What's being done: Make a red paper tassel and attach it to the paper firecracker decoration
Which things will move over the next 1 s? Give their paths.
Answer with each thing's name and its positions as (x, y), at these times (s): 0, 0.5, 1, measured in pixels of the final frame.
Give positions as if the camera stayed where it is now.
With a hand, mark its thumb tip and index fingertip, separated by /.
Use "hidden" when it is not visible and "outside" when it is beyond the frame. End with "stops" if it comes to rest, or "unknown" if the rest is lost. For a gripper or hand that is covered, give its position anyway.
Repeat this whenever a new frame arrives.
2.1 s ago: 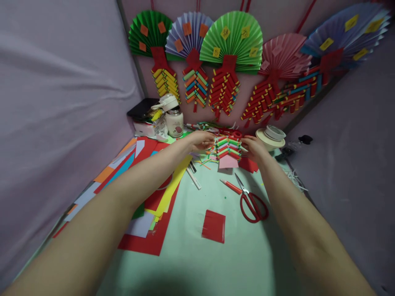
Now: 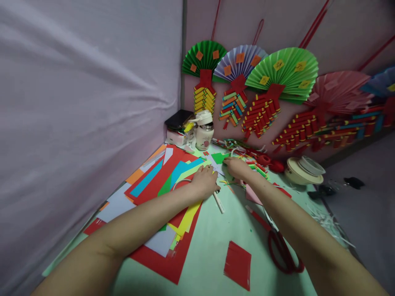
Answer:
stack of colored paper sheets: (167, 179) (176, 191) (171, 188)
left hand: (220, 188)/(217, 175) (175, 177)/(174, 174) (147, 186)/(148, 181)
right hand: (229, 165)/(225, 165) (209, 173)/(203, 171) (186, 212)/(182, 206)

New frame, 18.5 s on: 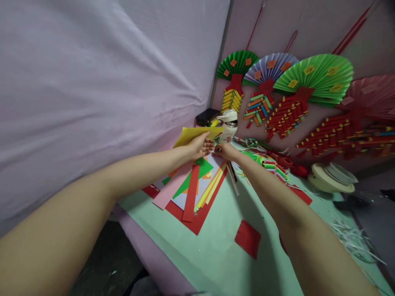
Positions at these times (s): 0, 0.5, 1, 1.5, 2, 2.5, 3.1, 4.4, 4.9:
red-handled scissors: hidden hidden (293, 242) (293, 242) (294, 239) outside outside outside outside
narrow red paper strip: hidden hidden (245, 154) (272, 200) (246, 192) (243, 201) (265, 222) (268, 235) (269, 236)

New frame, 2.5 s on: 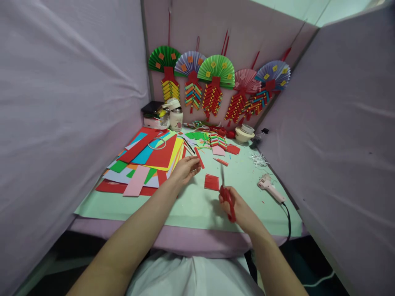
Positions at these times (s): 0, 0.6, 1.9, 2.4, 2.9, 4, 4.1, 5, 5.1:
red-handled scissors: (226, 197) (230, 201) (229, 205) stops
narrow red paper strip: (199, 158) (215, 164) (217, 167) (217, 168) (218, 168) stops
left hand: (200, 160)/(197, 159) (215, 164)/(215, 163) (218, 167)/(219, 169) (218, 167)/(218, 169) (219, 167)/(218, 169) (220, 167)/(218, 169) (220, 167)/(219, 169) (222, 170)/(221, 171) (222, 170)/(221, 171)
right hand: (219, 201)/(222, 196) (227, 197)/(227, 202) (225, 202)/(226, 207) (225, 201)/(225, 206) (225, 200)/(225, 205) (224, 199)/(227, 207) (224, 200)/(226, 206) (224, 203)/(227, 208) (224, 203)/(227, 208)

